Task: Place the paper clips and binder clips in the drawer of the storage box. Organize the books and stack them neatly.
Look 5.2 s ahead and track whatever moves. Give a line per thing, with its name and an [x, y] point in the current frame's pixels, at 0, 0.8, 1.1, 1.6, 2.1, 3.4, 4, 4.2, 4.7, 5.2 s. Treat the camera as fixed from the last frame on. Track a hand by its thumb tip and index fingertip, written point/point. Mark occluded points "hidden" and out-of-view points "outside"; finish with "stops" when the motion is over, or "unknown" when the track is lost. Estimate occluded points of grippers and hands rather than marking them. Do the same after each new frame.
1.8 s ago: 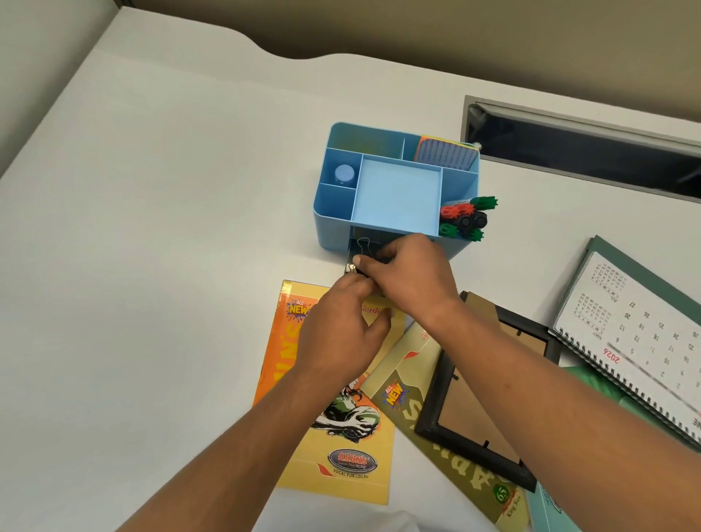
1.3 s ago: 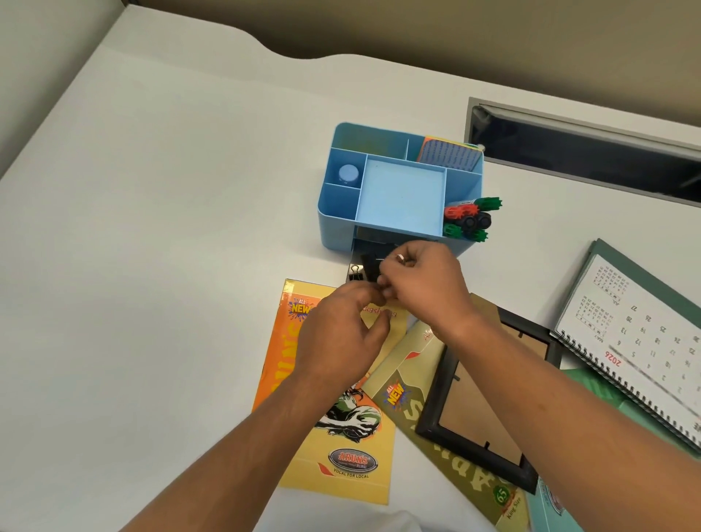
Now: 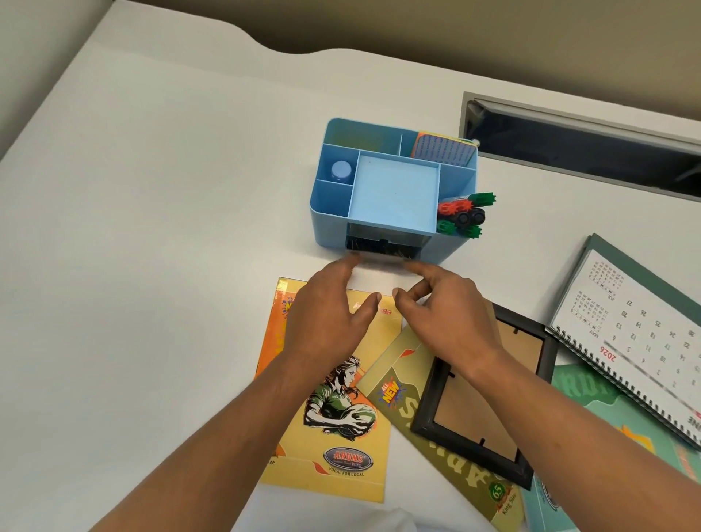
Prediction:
small translucent drawer: [382, 251] [384, 246] [385, 240] [391, 186] stops
blue desk storage box: [393, 195] [394, 194] [396, 190] [402, 135] stops
yellow and orange notebook: [326, 388] [326, 388] [326, 388] [326, 388] [326, 388] [326, 388] [326, 388] [326, 388] [332, 403] [337, 409]
left hand: [377, 290]/[358, 251] [352, 252]/[317, 207] [350, 247]/[321, 194] [369, 195]/[331, 142] [361, 315]/[337, 267] [386, 420]/[340, 373] [403, 455]/[345, 375] [383, 432]/[339, 377] [342, 450]/[260, 394] [337, 449]/[271, 390]
right hand: [396, 286]/[402, 258] [439, 272]/[459, 243] [432, 268]/[450, 233] [433, 211]/[457, 177] [520, 298]/[528, 273] [620, 474]/[599, 430] [627, 498]/[607, 438] [627, 505]/[611, 452] [486, 522]/[488, 469] outside/[377, 494]

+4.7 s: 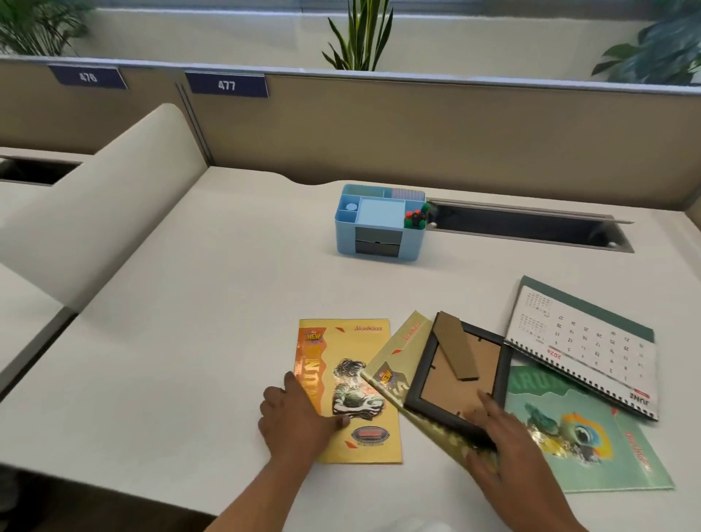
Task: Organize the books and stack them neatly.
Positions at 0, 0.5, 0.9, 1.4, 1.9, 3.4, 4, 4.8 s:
yellow and orange notebook: [344, 387] [348, 386] [346, 380] [309, 335] [425, 343] [454, 362] [450, 361] [418, 317]
olive Statue of Liberty notebook: [433, 390] [433, 390] [433, 390] [433, 390] [433, 390] [371, 368] [346, 355] [406, 349]
left hand: [352, 417]/[293, 380] [348, 409]/[301, 372] [310, 380]/[315, 371] [264, 345]/[263, 328] [336, 348]/[349, 357] [315, 325]/[323, 336] [328, 370]/[328, 357] [354, 331]/[361, 322]
right hand: [460, 454]/[457, 415] [380, 502]/[382, 457] [386, 463]/[377, 413] [368, 400]/[368, 379] [460, 377]/[458, 363] [491, 391]/[486, 381] [489, 391]/[483, 381] [461, 353]/[449, 340]

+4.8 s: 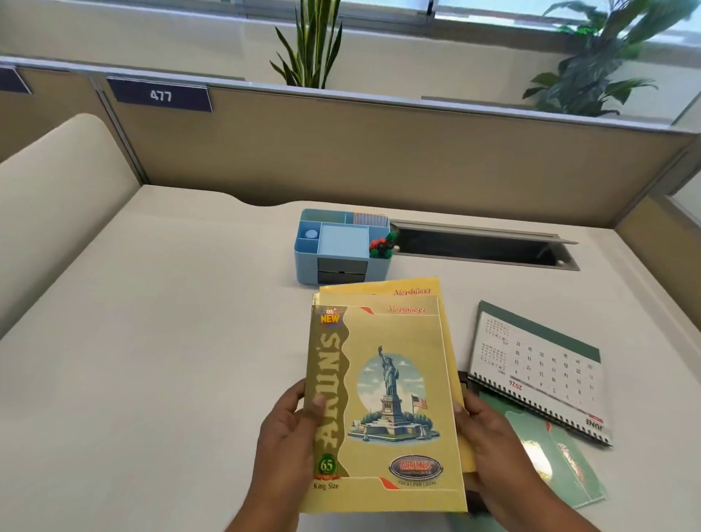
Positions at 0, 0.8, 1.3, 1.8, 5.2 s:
yellow and orange notebook: [394, 367] [379, 356] [379, 369] [353, 388] hidden
olive Statue of Liberty notebook: [381, 400] [386, 379] [374, 383] [351, 401] hidden
left hand: [324, 395]/[332, 381] [337, 404]/[338, 380] [331, 391]/[333, 365] [325, 420]/[326, 390] unknown
right hand: [443, 406]/[428, 390] [402, 411]/[403, 389] [388, 405]/[396, 372] [371, 430]/[362, 401] unknown

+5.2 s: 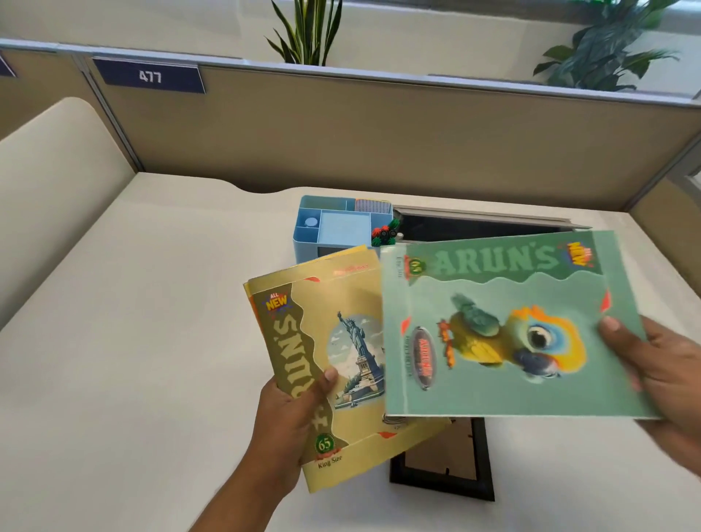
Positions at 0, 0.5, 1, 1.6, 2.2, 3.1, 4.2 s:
yellow and orange notebook: hidden [328, 362] [334, 361] [377, 439] [390, 458] [403, 458] [363, 383]
olive Statue of Liberty notebook: hidden [332, 368] [339, 366] [418, 462] [428, 473] [430, 460] [369, 388]
green parrot notebook: hidden [489, 320] [480, 361] [425, 412] [406, 442] [405, 452] [367, 403]

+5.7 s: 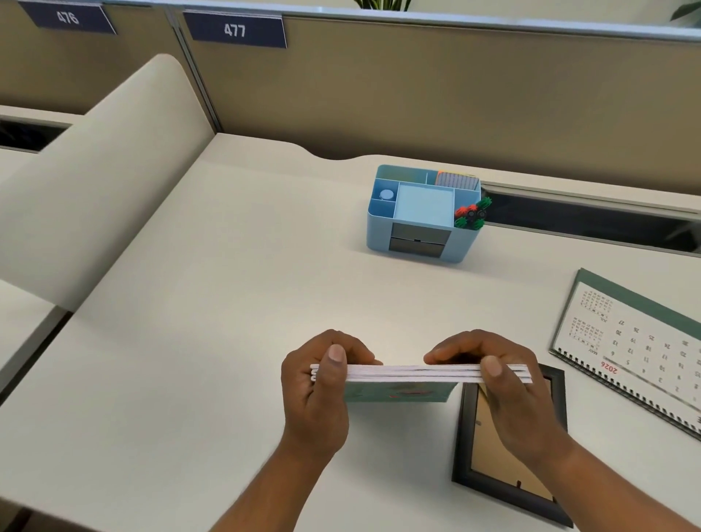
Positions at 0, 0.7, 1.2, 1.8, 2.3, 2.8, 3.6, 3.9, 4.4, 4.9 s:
yellow and orange notebook: [416, 369] [433, 373] [435, 381] [412, 357] [395, 346] [396, 332] [396, 323] stops
olive Statue of Liberty notebook: [416, 375] [433, 381] [434, 390] [411, 368] [394, 349] [396, 332] [396, 322] stops
green parrot notebook: [411, 387] [431, 392] [430, 401] [409, 384] [393, 349] [396, 330] [396, 320] stops
black photo frame: [513, 439] [513, 439] [513, 439] [513, 439] [513, 439] [513, 439] [529, 429] [533, 436] stops
left hand: [339, 341]/[372, 362] [397, 398]/[382, 375] [386, 402]/[373, 371] [381, 402]/[374, 363] [368, 380]/[346, 355] [368, 410]/[360, 330] [364, 378]/[340, 333] [363, 377]/[340, 333] [360, 374]/[320, 322] [359, 392]/[326, 354]
right hand: [482, 347]/[434, 353] [419, 406]/[431, 383] [424, 421]/[430, 403] [419, 411]/[421, 379] [411, 387]/[419, 363] [407, 403]/[419, 352] [410, 391]/[443, 334] [411, 387]/[444, 332] [411, 386]/[443, 334] [456, 422]/[460, 385]

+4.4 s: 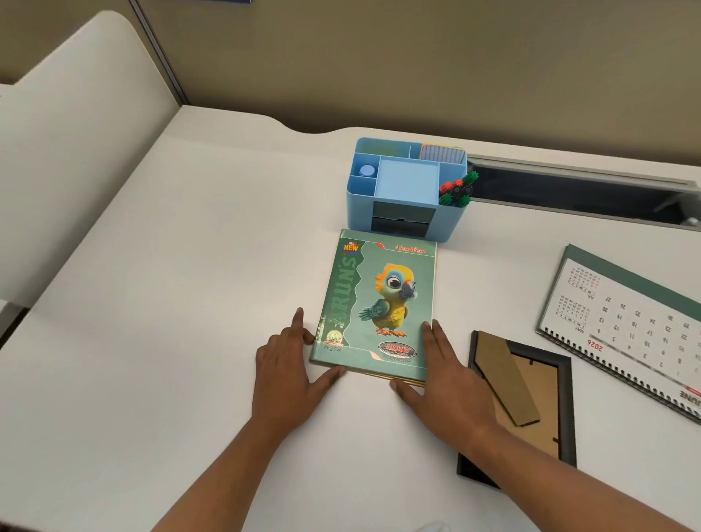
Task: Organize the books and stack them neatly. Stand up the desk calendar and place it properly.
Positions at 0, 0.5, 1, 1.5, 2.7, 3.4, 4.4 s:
spiral-bound desk calendar: [627, 330] [627, 330] [627, 330] [627, 330] [601, 340] [594, 330] [663, 327]
left hand: [341, 363]/[299, 310] [340, 382]/[306, 344] [406, 440]/[390, 398] [507, 414]/[492, 376] [641, 345]/[598, 331] [590, 314]/[570, 313] outside/[698, 263]
right hand: [395, 373]/[428, 318] [440, 409]/[445, 371] [551, 398]/[557, 384] [622, 427]/[633, 402] outside outside outside

